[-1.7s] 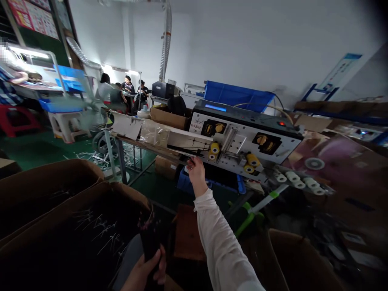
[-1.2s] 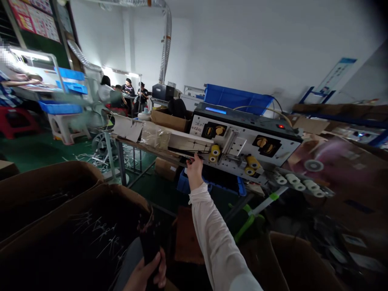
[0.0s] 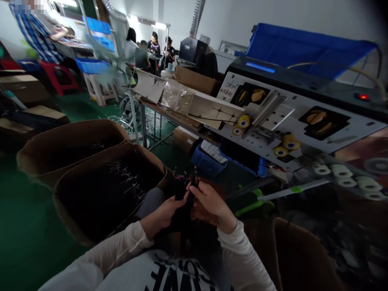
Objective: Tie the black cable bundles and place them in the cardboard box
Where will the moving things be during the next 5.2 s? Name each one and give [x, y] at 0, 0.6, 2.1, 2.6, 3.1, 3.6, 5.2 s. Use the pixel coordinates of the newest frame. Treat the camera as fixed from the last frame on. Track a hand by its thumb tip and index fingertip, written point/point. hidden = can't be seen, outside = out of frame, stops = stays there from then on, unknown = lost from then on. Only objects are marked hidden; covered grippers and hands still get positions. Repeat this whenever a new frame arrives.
black cable bundle: [181, 198] [182, 201] [195, 209] [193, 207] [194, 207] [186, 206] hidden
left hand: [189, 199]/[189, 200] [189, 204]/[192, 205] [204, 218]/[200, 219] [201, 217]/[198, 219] [201, 216]/[198, 218] [192, 215]/[193, 217] unknown
right hand: [190, 187]/[186, 191] [189, 190]/[189, 171] unknown

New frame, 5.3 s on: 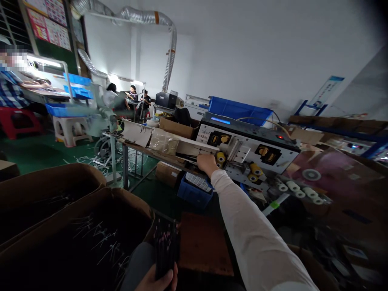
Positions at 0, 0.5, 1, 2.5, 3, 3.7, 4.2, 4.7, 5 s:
black cable bundle: hidden hidden [163, 250] [187, 252] [183, 247] [170, 246] [164, 233] [186, 240] [193, 242]
single black cable: hidden hidden hidden [197, 161] [197, 161] [195, 158] [186, 193] hidden hidden
right hand: [200, 163]/[200, 160] [198, 174]/[197, 174] [205, 158]/[202, 158] [193, 233]/[191, 205] [195, 208]/[193, 194] [206, 159]/[205, 159] [191, 235]/[186, 239] [196, 229]/[191, 227] [201, 222]/[198, 206]

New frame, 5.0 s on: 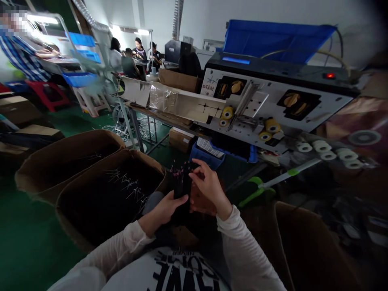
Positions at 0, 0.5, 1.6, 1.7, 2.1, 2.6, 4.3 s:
black cable bundle: [182, 188] [185, 155] [235, 128] [237, 128] [239, 132] [216, 121] [199, 205]
left hand: [190, 196]/[189, 195] [199, 162]/[198, 160] [257, 95]/[258, 93] [262, 96]/[264, 93] [263, 101]/[264, 100] [231, 113]/[229, 113] [206, 215]/[205, 195]
right hand: [191, 174]/[191, 160] [212, 168]/[212, 157] [193, 181]/[194, 178] [196, 182]/[196, 180] [202, 182]/[203, 182] [208, 180]/[206, 182] unknown

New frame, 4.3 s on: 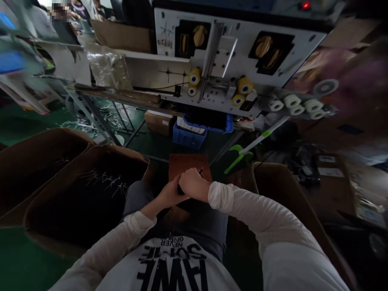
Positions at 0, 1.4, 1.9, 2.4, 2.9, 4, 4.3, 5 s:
black cable bundle: [181, 188] [179, 173] [180, 172] [177, 168] [178, 172] [169, 138] [194, 100] [216, 100]
left hand: [190, 196]/[186, 176] [182, 179]/[179, 178] [182, 180]/[180, 175] [183, 178]/[179, 177] [184, 182]/[179, 182] [193, 116]/[185, 120] unknown

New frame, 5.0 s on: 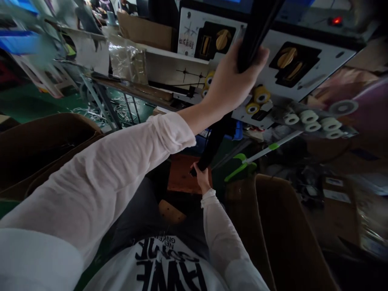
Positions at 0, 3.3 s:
black cable bundle: [230, 105] [182, 179]
left hand: [267, 56]/[264, 59] [189, 188]/[185, 190]
right hand: [195, 164]/[194, 166] [189, 177]/[182, 165]

